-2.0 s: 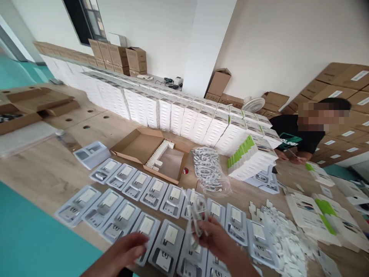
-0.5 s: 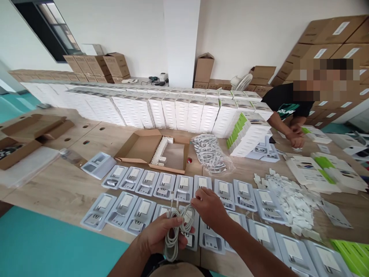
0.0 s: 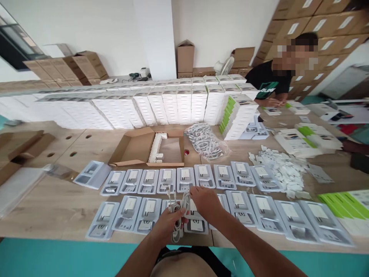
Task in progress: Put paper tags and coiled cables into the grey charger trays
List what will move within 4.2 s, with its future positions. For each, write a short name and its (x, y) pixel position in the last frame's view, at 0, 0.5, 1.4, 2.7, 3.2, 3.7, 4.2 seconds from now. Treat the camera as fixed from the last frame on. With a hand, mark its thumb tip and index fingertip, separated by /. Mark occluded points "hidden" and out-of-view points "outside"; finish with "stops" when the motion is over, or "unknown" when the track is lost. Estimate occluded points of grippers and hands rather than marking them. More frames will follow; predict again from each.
coiled white cable: (185, 203) (161, 202) (155, 209) (153, 211) (115, 197) (114, 189) (114, 189)
coiled white cable: (176, 215) (148, 211) (140, 211) (138, 214) (94, 202) hidden hidden
coiled white cable: (177, 229) (146, 223) (135, 224) hidden hidden hidden hidden
left hand: (185, 208)/(187, 212) (158, 209)/(164, 208) (150, 212)/(152, 212) (149, 214)/(149, 220) (99, 202)/(103, 202) (104, 192)/(108, 190) (108, 190)/(112, 189)
right hand: (194, 195)/(193, 198) (167, 197)/(168, 202) (161, 202)/(160, 201) (160, 211)/(161, 204) (118, 196)/(121, 193) (112, 189)/(121, 186) (114, 190)/(121, 189)

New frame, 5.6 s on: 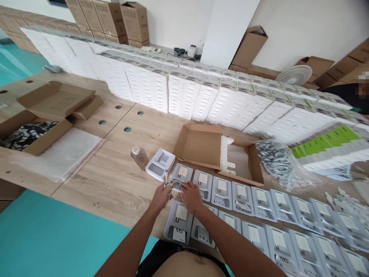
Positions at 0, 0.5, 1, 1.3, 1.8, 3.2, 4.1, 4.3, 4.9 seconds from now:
coiled white cable: hidden (178, 211) (194, 206) (202, 207) (204, 208) (207, 206) (208, 213) (205, 217) (200, 206)
coiled white cable: hidden (177, 220) (183, 219) (188, 224) (186, 231) hidden hidden hidden hidden
left hand: (172, 187)/(175, 188) (181, 205)/(185, 201) (191, 201)/(188, 199) (200, 222)/(200, 207) (197, 217)/(193, 210) (205, 211)/(202, 207) (202, 221)/(204, 219) (204, 226)/(205, 215) (196, 210)/(195, 208)
right hand: (183, 194)/(180, 190) (184, 209)/(185, 199) (200, 207)/(199, 207) (206, 208)/(206, 209) (217, 208)/(218, 202) (217, 205)/(214, 208) (218, 224)/(212, 205) (217, 221)/(210, 214) (214, 211)/(213, 215)

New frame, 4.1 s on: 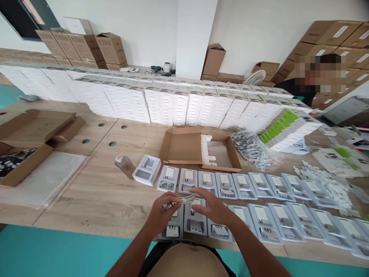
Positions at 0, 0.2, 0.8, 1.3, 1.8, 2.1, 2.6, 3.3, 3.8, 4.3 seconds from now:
coiled white cable: (186, 199) (184, 201) (183, 196) (181, 197) (186, 205) (204, 183) (189, 187) (186, 187) stops
coiled white cable: hidden hidden hidden hidden hidden hidden hidden (172, 196) (184, 192) (183, 198)
left hand: (180, 204)/(182, 203) (181, 207)/(182, 199) (178, 200)/(178, 199) (180, 200)/(180, 200) (183, 206)/(182, 208) (183, 191)/(185, 181) (183, 198)/(185, 196) (171, 176)/(176, 181) (179, 189)/(187, 192) (180, 192)/(176, 208)
right hand: (194, 205)/(190, 191) (193, 202)/(188, 199) (194, 197)/(193, 201) (187, 194)/(186, 198) (192, 206)/(192, 204) (207, 184)/(208, 185) (195, 187)/(194, 188) (189, 189)/(186, 187) (190, 182)/(189, 184) (193, 190)/(191, 192)

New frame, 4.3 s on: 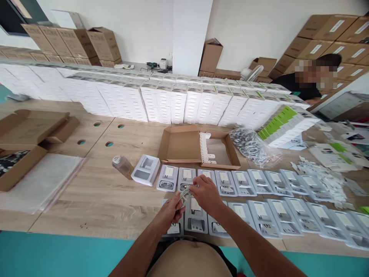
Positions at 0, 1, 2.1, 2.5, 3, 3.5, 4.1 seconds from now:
coiled white cable: (184, 198) (185, 196) (185, 201) (180, 197) (181, 199) (195, 203) (229, 193)
left hand: (181, 192)/(177, 208) (182, 192)/(185, 200) (179, 200)/(184, 197) (178, 198)/(182, 193) (180, 199)/(183, 195) (192, 205)/(199, 201) (204, 186)/(208, 189)
right hand: (193, 189)/(191, 191) (190, 193)/(188, 197) (194, 206)/(192, 208) (186, 193)/(187, 196) (185, 200)/(188, 197) (200, 207)/(200, 206) (233, 197)/(232, 198)

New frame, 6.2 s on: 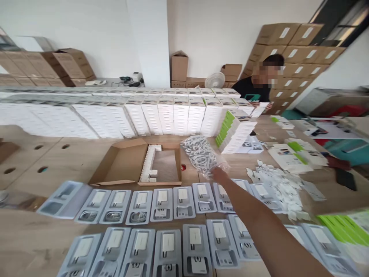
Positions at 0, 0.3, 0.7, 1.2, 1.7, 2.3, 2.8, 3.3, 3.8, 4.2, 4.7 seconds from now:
coiled white cable: hidden (214, 172) (184, 239) (175, 244) (147, 258) (164, 246) (170, 244) (171, 240) (164, 237) (167, 237) (162, 241)
right hand: (208, 174)/(210, 172) (222, 175)/(218, 175) (196, 238)/(189, 237) (192, 240)/(186, 244) (143, 252)/(144, 256) (167, 250)/(169, 239) (179, 242)/(173, 240) (183, 256)/(180, 260) (168, 241)/(167, 246) (170, 243)/(169, 247) (168, 249)/(167, 249)

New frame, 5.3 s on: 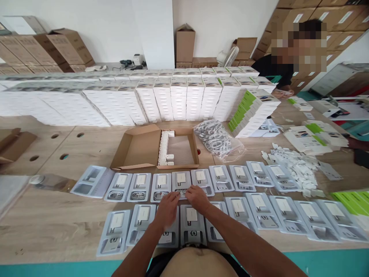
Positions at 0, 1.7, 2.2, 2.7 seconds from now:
coiled white cable: hidden (230, 176) (197, 209) (190, 216)
left hand: (175, 204)/(181, 197) (207, 205)/(207, 198) (200, 218)/(202, 218) (193, 219)/(195, 221)
right hand: (187, 195)/(187, 199) (230, 180)/(227, 182) (209, 206)/(197, 197) (200, 216)/(199, 222)

